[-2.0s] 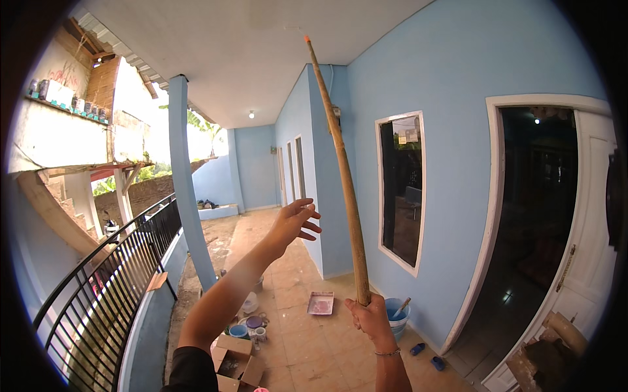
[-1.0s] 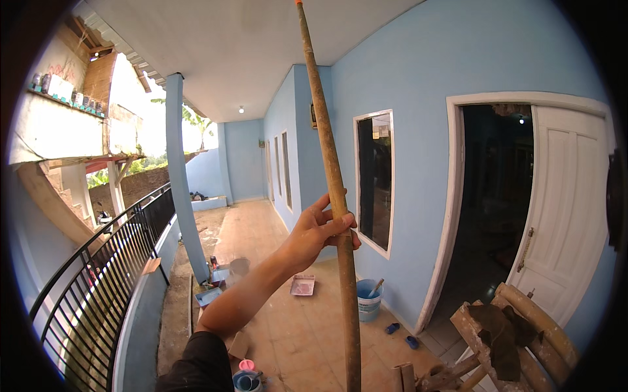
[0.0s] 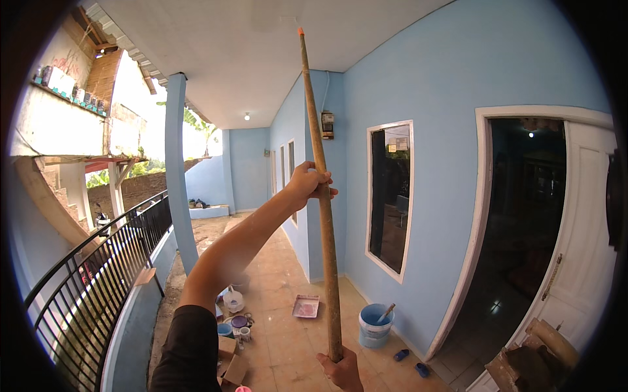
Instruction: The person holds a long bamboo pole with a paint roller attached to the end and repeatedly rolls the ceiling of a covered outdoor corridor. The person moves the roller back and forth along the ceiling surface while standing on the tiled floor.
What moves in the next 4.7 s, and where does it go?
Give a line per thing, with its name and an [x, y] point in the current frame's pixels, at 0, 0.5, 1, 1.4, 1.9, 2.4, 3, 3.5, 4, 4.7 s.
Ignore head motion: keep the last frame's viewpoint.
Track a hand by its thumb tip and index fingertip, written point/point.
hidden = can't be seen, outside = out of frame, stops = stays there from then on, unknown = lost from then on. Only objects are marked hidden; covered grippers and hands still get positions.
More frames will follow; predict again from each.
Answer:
bamboo pole with paint roller: [325, 201] [375, 260] [410, 255] [337, 189] [318, 180] [346, 197] [352, 233] [319, 355] [324, 372] [319, 360]
left hand: [328, 173]/[322, 170] [400, 337]/[379, 302] [424, 348]/[411, 307] [349, 214]/[342, 198] [324, 148]/[323, 149] [360, 212]/[345, 198] outside/[371, 388] [335, 389]/[330, 386] [333, 391]/[331, 391] [326, 372]/[325, 373]

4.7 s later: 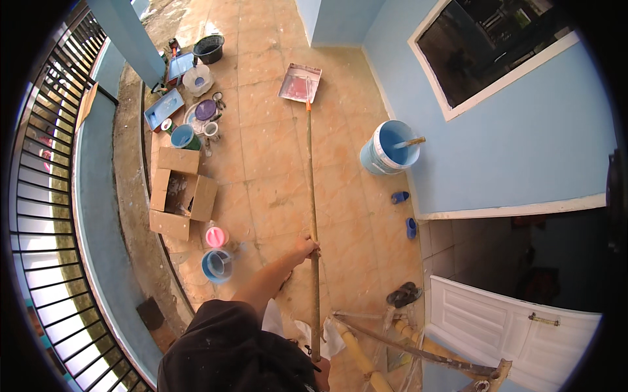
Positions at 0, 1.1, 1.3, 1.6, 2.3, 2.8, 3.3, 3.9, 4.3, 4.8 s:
bamboo pole with paint roller: [313, 220] [319, 245] [312, 237] [307, 258] [569, 295] hidden hidden hidden hidden hidden
left hand: [319, 243]/[318, 240] [326, 288]/[322, 285] [317, 263]/[314, 263] [313, 308]/[312, 305] outside/[419, 383] unknown
right hand: [305, 357]/[310, 363] [315, 390]/[320, 391] [303, 374]/[308, 374] outside outside/[336, 390] outside outside outside outside outside

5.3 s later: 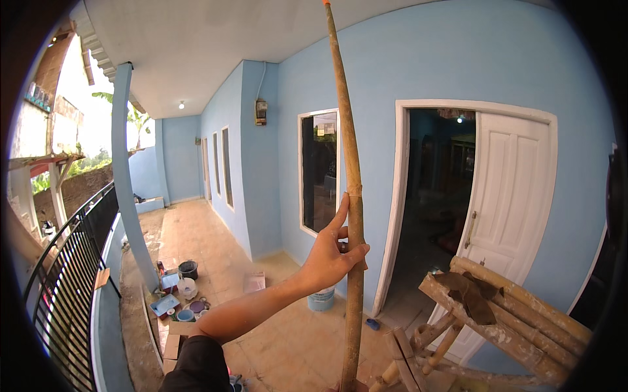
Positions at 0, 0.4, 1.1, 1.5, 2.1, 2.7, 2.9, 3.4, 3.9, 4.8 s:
bamboo pole with paint roller: [355, 196] [318, 171] [310, 149] [334, 176] [323, 221] [282, 327] [278, 329] [273, 322] [281, 327] [275, 319]
left hand: [366, 249]/[340, 197] [324, 182]/[309, 151] [315, 146]/[307, 130] [342, 193]/[327, 164] [346, 327]/[327, 284] [298, 351]/[289, 345] [295, 353]/[287, 348] [285, 340]/[281, 337] [295, 343]/[289, 342] [287, 334]/[285, 332]
right hand: [327, 389]/outside [298, 319]/[307, 322] [301, 231]/[307, 233] [321, 320]/[328, 322] outside outside outside [294, 385]/[302, 390] [308, 388]/outside [297, 375]/[305, 380]

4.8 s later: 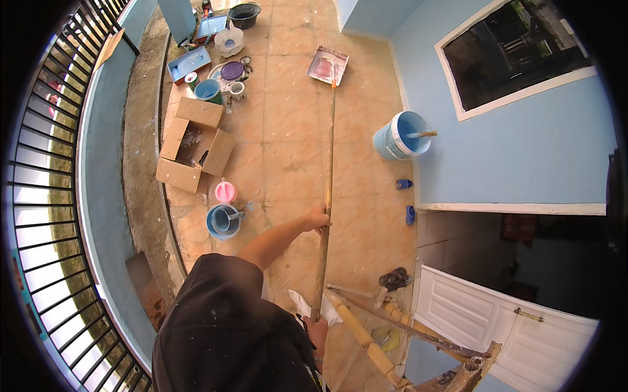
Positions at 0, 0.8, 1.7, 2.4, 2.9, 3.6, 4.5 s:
bamboo pole with paint roller: [329, 191] [329, 210] [318, 230] hidden hidden hidden hidden
left hand: [330, 223]/[329, 209] [332, 256]/[321, 230] [317, 289]/[312, 268] outside unknown
right hand: [306, 316]/[310, 319] [307, 345]/[311, 351] [292, 365]/[295, 365] outside outside outside outside

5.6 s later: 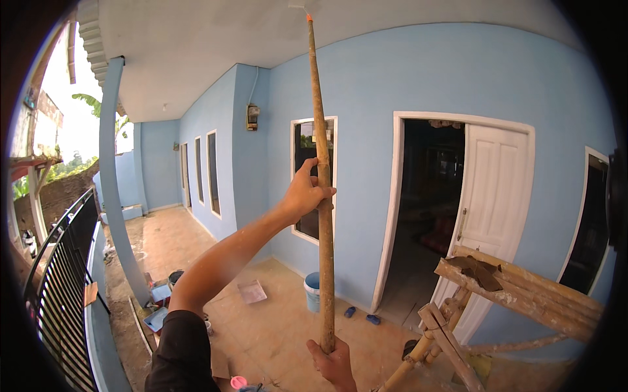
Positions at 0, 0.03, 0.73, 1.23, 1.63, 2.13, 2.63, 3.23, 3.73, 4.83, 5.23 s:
bamboo pole with paint roller: [324, 181] [322, 178] [330, 174] [325, 195] [294, 182] [281, 159] [300, 180] [270, 165] [267, 152] [261, 166] [262, 153]
left hand: [333, 192]/[317, 163] [330, 186]/[315, 159] [340, 200]/[321, 165] [342, 260]/[315, 211] [300, 213]/[285, 172] [287, 166]/[274, 144] [309, 244]/[292, 201] [272, 179]/[265, 155] [271, 152]/[265, 137] [263, 171]/[257, 150] [265, 151]/[260, 136]
right hand: [309, 341]/[317, 351] [307, 332]/[314, 342] [318, 325]/[325, 333] [318, 391]/outside [277, 352]/[288, 360] [270, 277]/[277, 286] [292, 355]/[299, 360] [254, 288]/[261, 293] [254, 231]/[257, 237] [247, 276]/[254, 282] [251, 228]/[255, 235]

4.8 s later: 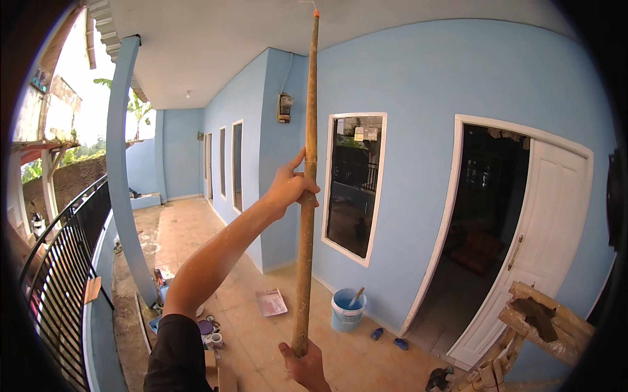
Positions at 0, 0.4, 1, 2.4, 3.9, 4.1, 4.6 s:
bamboo pole with paint roller: [310, 181] [307, 158] [337, 200] [314, 344] [315, 364] [327, 376] [320, 370]
left hand: [313, 191]/[303, 154] [311, 155]/[302, 133] [351, 238]/[327, 190] outside [332, 382]/[331, 385] outside [338, 385]/[335, 387]
right hand: [279, 344]/[287, 350] [286, 269]/[291, 278] [313, 382]/[324, 386] outside outside outside outside

